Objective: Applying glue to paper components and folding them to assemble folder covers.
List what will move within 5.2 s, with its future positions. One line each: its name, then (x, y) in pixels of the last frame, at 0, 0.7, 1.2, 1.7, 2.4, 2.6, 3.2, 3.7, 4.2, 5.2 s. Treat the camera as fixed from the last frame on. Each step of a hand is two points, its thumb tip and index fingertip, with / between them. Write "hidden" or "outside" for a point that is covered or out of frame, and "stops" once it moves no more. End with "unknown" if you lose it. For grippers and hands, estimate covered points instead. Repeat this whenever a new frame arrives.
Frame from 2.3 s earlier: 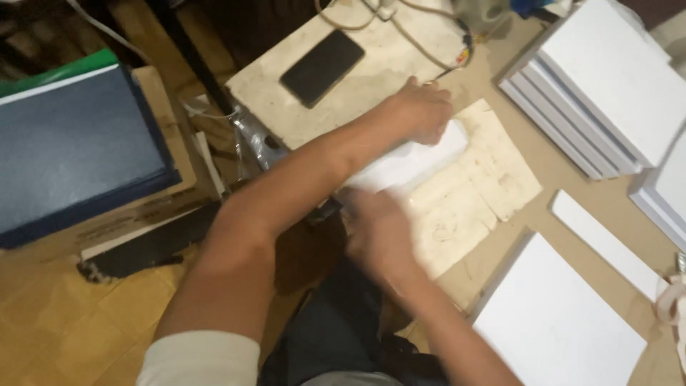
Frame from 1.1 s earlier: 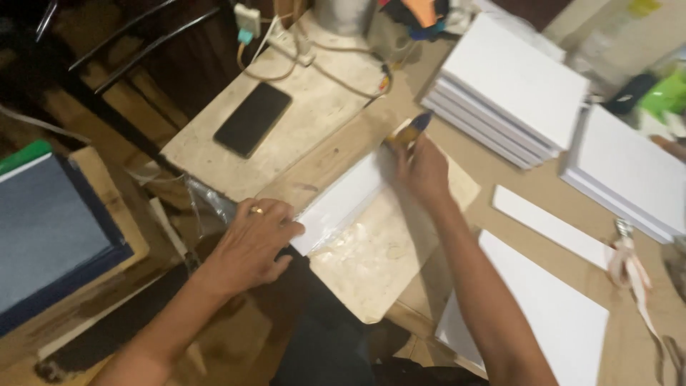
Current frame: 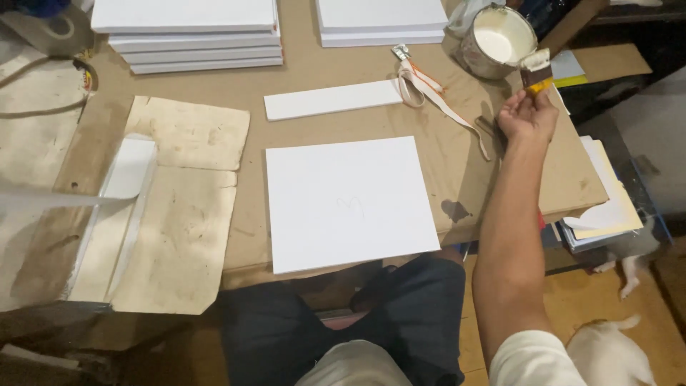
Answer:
yellow and blue glue brush: (539, 83) (531, 99) stops
white paper strip: hidden (147, 48) (278, 230) outside (329, 362) (332, 340) (368, 298) (368, 295) (359, 285) (361, 280)
right hand: (542, 90)/(539, 86) (338, 215)/(339, 172) (387, 261)/(391, 245) outside/(377, 301) (342, 368)/(346, 322) (367, 338)/(367, 329) (443, 304)/(453, 287) (454, 287)/(454, 277) (443, 277)/(445, 274) (441, 272)/(444, 270)

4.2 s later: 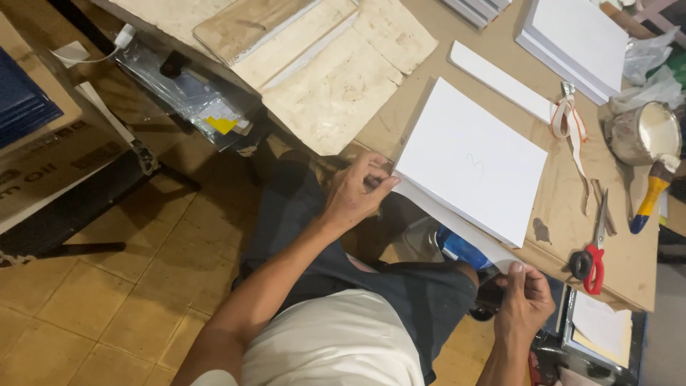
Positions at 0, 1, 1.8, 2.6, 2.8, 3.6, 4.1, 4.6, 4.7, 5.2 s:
white paper strip: (456, 223) (455, 222) (455, 214) (461, 215) (461, 214) (458, 213) (482, 225) (454, 203) stops
left hand: (397, 182)/(385, 164) (396, 180)/(384, 163) (400, 175)/(396, 168) (400, 174)/(394, 169) (399, 175)/(394, 170) (399, 175)/(396, 163) (407, 180)/(426, 157) stops
right hand: (519, 264)/(516, 266) (518, 261)/(515, 263) (508, 256)/(508, 259) (520, 247)/(516, 254) (521, 246)/(516, 253) (513, 244)/(532, 255) (414, 192)/(428, 165) (500, 237)/(510, 222) (498, 240)/(509, 219) (468, 220)/(472, 204)

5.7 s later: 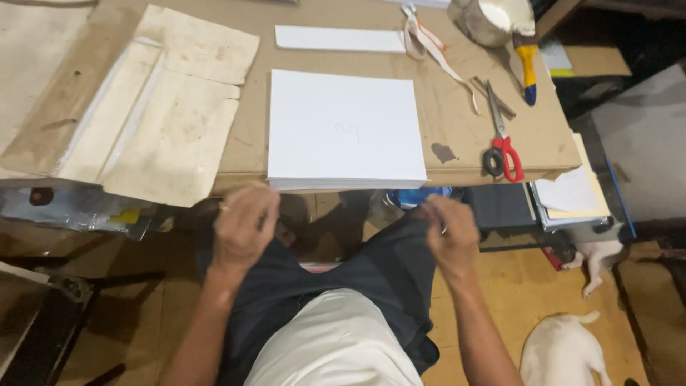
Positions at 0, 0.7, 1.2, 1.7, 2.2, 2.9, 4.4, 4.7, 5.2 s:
white paper strip: (347, 183) (348, 177) (345, 176) (324, 181) (343, 177) (333, 178) hidden hidden (366, 170)
thick block of white paper: (345, 128) (345, 128) (345, 128) (345, 128) (345, 128) (345, 128) (448, 154) (550, 161) (363, 106)
left hand: (278, 201)/(278, 191) (287, 184)/(291, 175) (290, 176)/(301, 169) (277, 180)/(277, 154) (279, 179)/(270, 147) (281, 182)/(275, 140) (430, 135)/(516, 104) (413, 98)/outside (297, 115)/(257, 67)
right hand: (429, 208)/(426, 199) (416, 186)/(404, 182) (403, 187)/(390, 179) (346, 189)/(334, 177) (374, 180)/(372, 176) (346, 182)/(345, 169) (341, 239)/(329, 232) (508, 247)/(500, 201) (402, 100)/(422, 84)

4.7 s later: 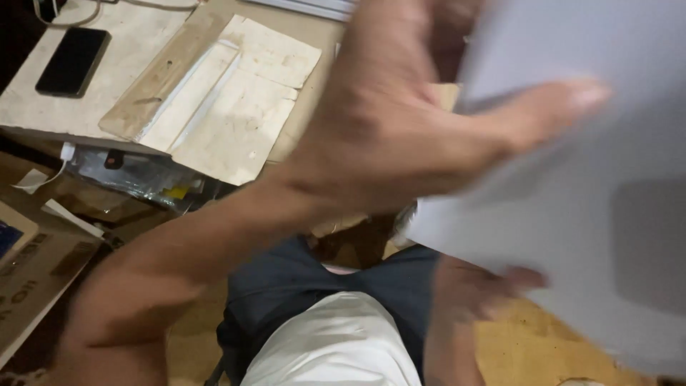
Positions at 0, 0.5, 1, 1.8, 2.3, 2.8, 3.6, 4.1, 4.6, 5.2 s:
white paper strip: hidden (401, 179) (396, 156) (397, 147) (394, 138) (394, 145) (426, 124) (389, 118) stops
thick block of white paper: (579, 182) (406, 124) (396, 120) stops
left hand: (459, 98)/outside (346, 120)/(318, 75) (327, 157)/(345, 116) (335, 148)/(331, 123) (337, 144)/(322, 120) (394, 205)/(399, 164) (402, 193)/(412, 155) (352, 183)/(351, 147) (358, 187)/(368, 143) (358, 184)/(371, 143)
right hand: (530, 269)/(528, 225) (444, 121)/(465, 110) (474, 183)/(489, 154) (461, 171)/(474, 155) (460, 164)/(472, 156) (462, 162)/(475, 155) (423, 181)/(429, 164) (423, 181)/(432, 168) (416, 184)/(433, 163) (411, 179)/(415, 156)

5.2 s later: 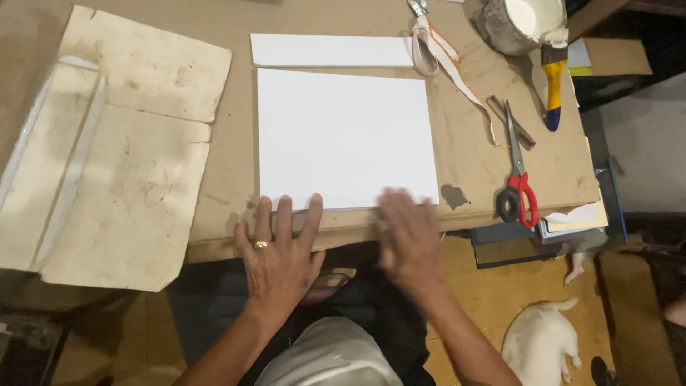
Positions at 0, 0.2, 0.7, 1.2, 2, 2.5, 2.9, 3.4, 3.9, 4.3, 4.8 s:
left hand: (313, 239)/(321, 199) (314, 242)/(313, 197) (282, 258)/(268, 196) (271, 221)/(264, 201) (268, 227)/(267, 200) (272, 218)/(258, 188) (275, 224)/(266, 204) (256, 229)/(252, 221) (264, 227)/(263, 223) (281, 234)/(270, 203) (277, 231)/(268, 210)
right hand: (377, 224)/(379, 197) (417, 209)/(414, 189) (290, 230)/(292, 212) (403, 210)/(398, 204) (308, 214)/(310, 203) (400, 189)/(401, 171) (325, 99)/(327, 77) (324, 100)/(330, 74) (330, 100)/(337, 68) (474, 182)/(467, 161) (440, 220)/(459, 196)

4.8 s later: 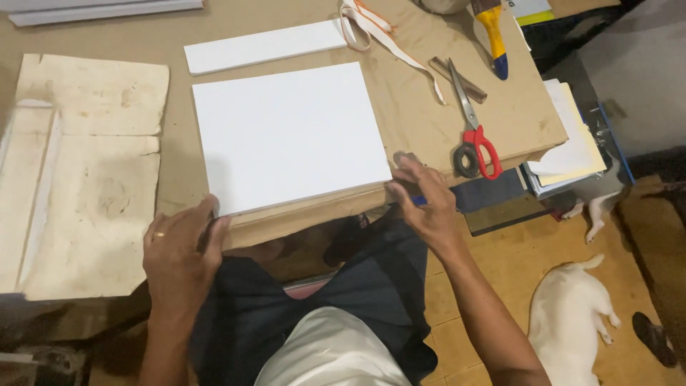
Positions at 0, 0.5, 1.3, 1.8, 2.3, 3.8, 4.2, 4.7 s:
white paper strip: (304, 194) (304, 194) (304, 194) (304, 194) (304, 194) (380, 53) (295, 101) (291, 111)
thick block of white paper: (289, 137) (289, 137) (289, 137) (289, 137) (289, 137) (363, 113) (295, 132) (293, 138)
left hand: (228, 223)/(214, 203) (367, 198)/(367, 178) (387, 181)/(382, 160) (314, 197)/(314, 175) (240, 217)/(228, 181) (188, 161)/(97, 69) (222, 154)/(184, 109) (223, 164)/(199, 127)
right hand: (388, 186)/(398, 158) (388, 182)/(392, 159) (404, 172)/(398, 162) (376, 180)/(374, 163) (367, 149)/(367, 111) (434, 143)/(470, 147) (364, 140)/(372, 125) (386, 142)/(411, 99)

